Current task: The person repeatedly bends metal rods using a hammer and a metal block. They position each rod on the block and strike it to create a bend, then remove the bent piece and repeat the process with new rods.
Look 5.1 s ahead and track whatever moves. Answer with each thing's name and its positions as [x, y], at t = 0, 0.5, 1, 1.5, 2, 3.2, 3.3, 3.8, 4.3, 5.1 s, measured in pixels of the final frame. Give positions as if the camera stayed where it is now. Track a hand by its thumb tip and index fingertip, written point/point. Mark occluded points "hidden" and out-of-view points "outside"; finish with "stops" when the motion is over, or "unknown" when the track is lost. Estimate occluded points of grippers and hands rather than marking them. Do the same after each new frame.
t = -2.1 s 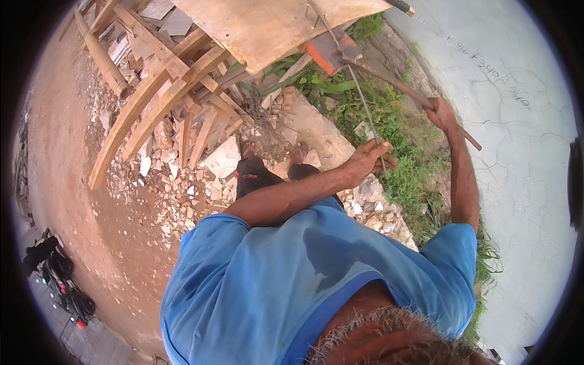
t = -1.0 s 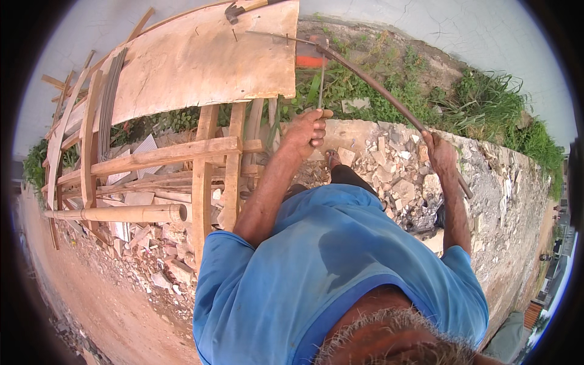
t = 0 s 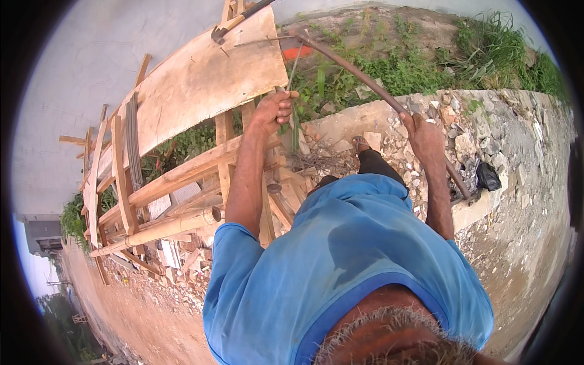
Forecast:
rusty rebar bending lever: [394, 103] [380, 86] [372, 30] outside [310, 20] [311, 34] [310, 34] [307, 35] [330, 23] [343, 19]
thin steel rod: [295, 66] [306, 59] [288, 23] [291, 5] [290, 31] [286, 46] stops
left hand: [288, 93]/[297, 97] [315, 97]/[318, 107] [310, 82]/[309, 91] [337, 50]/[331, 52] [258, 70]/[253, 69] [267, 73]/[264, 69] [266, 71]/[263, 68] stops
right hand: [404, 115]/[416, 127] [377, 93]/[388, 96] [375, 35]/[382, 32] [319, 21]/[314, 24] [308, 32]/[312, 38] [309, 45]/[318, 45] [308, 45]/[316, 45] [304, 45]/[312, 46] [336, 29]/[343, 34] [350, 14]/[353, 10]

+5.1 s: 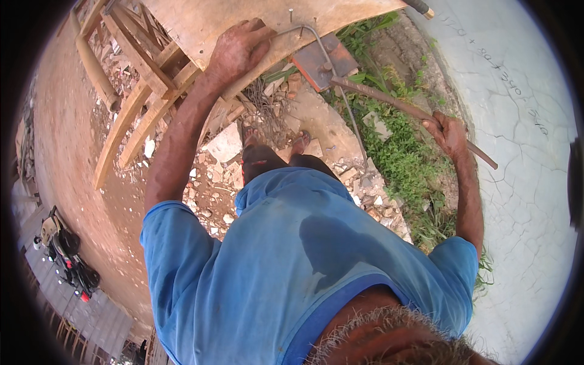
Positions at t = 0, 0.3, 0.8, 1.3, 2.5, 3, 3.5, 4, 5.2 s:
rusty rebar bending lever: [415, 111] [415, 111] [418, 117] [382, 158] [349, 202] [316, 208] [317, 196] [300, 188] [345, 98]
thin steel rod: [325, 51] [325, 52] [327, 54] [326, 46] [339, 51] [338, 53] [336, 51] [338, 52] [348, 18]
left hand: [267, 41]/[273, 32] [268, 42]/[273, 33] [269, 40]/[275, 33] [273, 37]/[280, 32] [290, 36]/[294, 31] [294, 37]/[297, 32] [289, 38]/[296, 30] [290, 39]/[292, 33] [287, 31]/[289, 34]
right hand: [424, 123]/[434, 125] [422, 120]/[435, 126] [420, 125]/[432, 129] [380, 165]/[386, 177] [331, 247]/[332, 257] [292, 246]/[290, 256] [286, 244]/[286, 256] [277, 222]/[278, 229] [318, 85]/[323, 81]

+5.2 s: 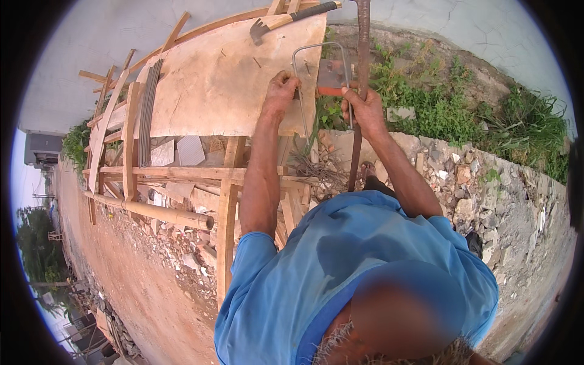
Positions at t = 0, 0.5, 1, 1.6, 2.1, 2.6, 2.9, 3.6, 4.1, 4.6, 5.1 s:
rusty rebar bending lever: [363, 82] [372, 39] [362, 45] [400, 46] [392, 45] [394, 48] [396, 49] [424, 92] [418, 126] [429, 142] [416, 160]
thin steel rod: [318, 44] [317, 44] [315, 61] [329, 63] [326, 65] [327, 66] [327, 66] [329, 63] [338, 54] [345, 52] [347, 51]
left hand: [299, 80]/[300, 82] [316, 48]/[313, 54] [331, 45]/[323, 44] [354, 49]/[339, 48] [354, 48]/[340, 53] [353, 48]/[342, 51] [353, 49]/[340, 52] [350, 42]/[340, 45] [354, 38]/[348, 40] stops
right hand: [345, 89]/[344, 88] [363, 48]/[364, 47] [363, 56]/[362, 56] [401, 53]/[406, 53] [394, 49]/[401, 41] [397, 56]/[400, 46] [396, 57]/[405, 49] [412, 97]/[428, 103] [413, 130]/[426, 140] [450, 173]/[460, 187] [430, 195]/[439, 216]

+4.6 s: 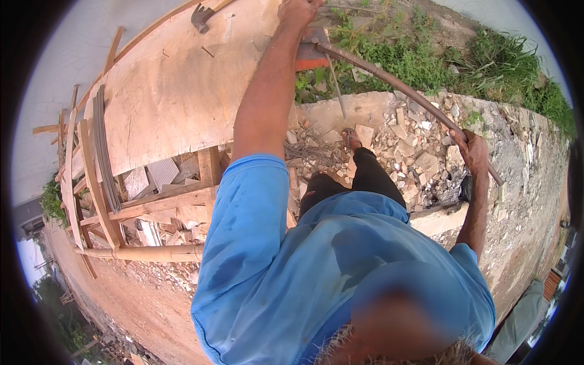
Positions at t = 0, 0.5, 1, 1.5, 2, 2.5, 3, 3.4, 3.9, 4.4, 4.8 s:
rusty rebar bending lever: [421, 100] [414, 124] [410, 123] [406, 127] [411, 43] outside outside outside [325, 59] [323, 48] [365, 23]
thin steel rod: [306, 18] [307, 17] [304, 20] [303, 18] [286, 36] [273, 38] outside outside [273, 34] [281, 39] [292, 40]
left hand: [315, 1]/[307, 3] outside/[304, 1] outside/[303, 0] [308, 1]/[299, 4] [315, 11]/[297, 12] [298, 1]/[288, 11] outside outside [278, 3]/[274, 8] [304, 8]/[294, 13] [311, 13]/[301, 15]
right hand: [451, 132]/[461, 143] [438, 160]/[447, 178] [431, 157]/[439, 173] [426, 167]/[435, 180] [414, 70]/[416, 70] outside outside outside [345, 48]/[340, 38] [342, 53]/[337, 45] [384, 38]/[384, 34]

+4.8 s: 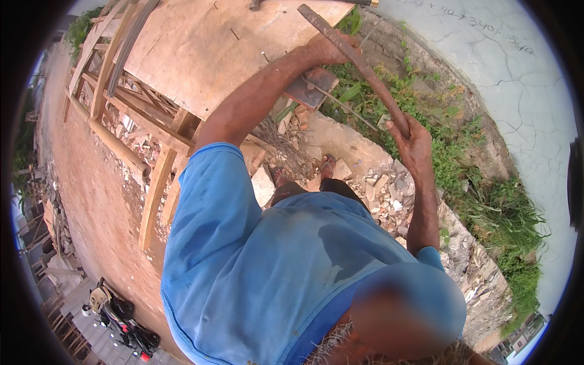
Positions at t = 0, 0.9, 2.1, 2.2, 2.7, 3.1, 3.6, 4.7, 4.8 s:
rusty rebar bending lever: [387, 99] [410, 86] [403, 134] [408, 134] [391, 158] [396, 152] [388, 157] [349, 193] [348, 193]
thin steel rod: [321, 64] [323, 66] [326, 60] [327, 58] [333, 55] [333, 52] [334, 52] [349, 51] [350, 49]
left hand: [357, 54]/[349, 48] [361, 54]/[353, 51] [359, 51]/[354, 47] [359, 50]/[354, 46] [366, 45]/[366, 38] [367, 45]/[368, 39] [369, 45]/[366, 39] [374, 44]/[375, 36] [373, 45]/[374, 36]
right hand: [388, 124]/[397, 119] [427, 93]/[431, 88] [414, 149]/[417, 144] [416, 147]/[419, 142] [394, 175]/[399, 173] [401, 166]/[404, 165] [387, 174]/[390, 174] [344, 207]/[349, 208] [342, 207]/[347, 209]

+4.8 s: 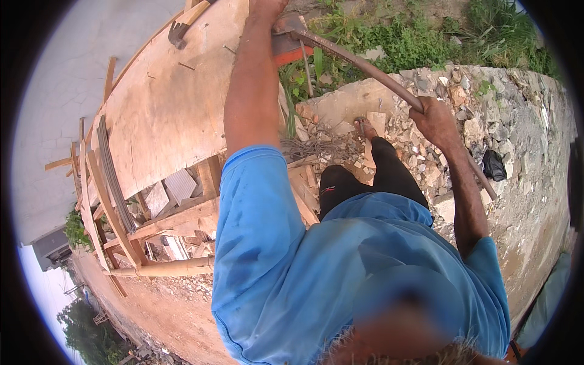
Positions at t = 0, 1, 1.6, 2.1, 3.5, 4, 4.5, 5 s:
rusty rebar bending lever: [406, 96] [414, 52] [445, 97] [437, 90] [445, 148] [426, 84] outside outside
thin steel rod: [279, 13] [258, 42] [353, 110] hidden hidden hidden hidden hidden
thin steel rod: hidden hidden hidden hidden hidden hidden [161, 178] [300, 52]
left hand: outside outside/[269, 1] [362, 105]/[359, 107] [381, 138]/[373, 138] [134, 211]/[131, 211] [121, 182]/[127, 184] [172, 171]/[182, 174] [266, 95]/[257, 97]
right hand: [416, 111]/[419, 110] [418, 70]/[423, 73] [451, 108]/[456, 111] [444, 99]/[448, 101] [434, 144]/[434, 147] [420, 91]/[426, 99] outside outside/[355, 1]

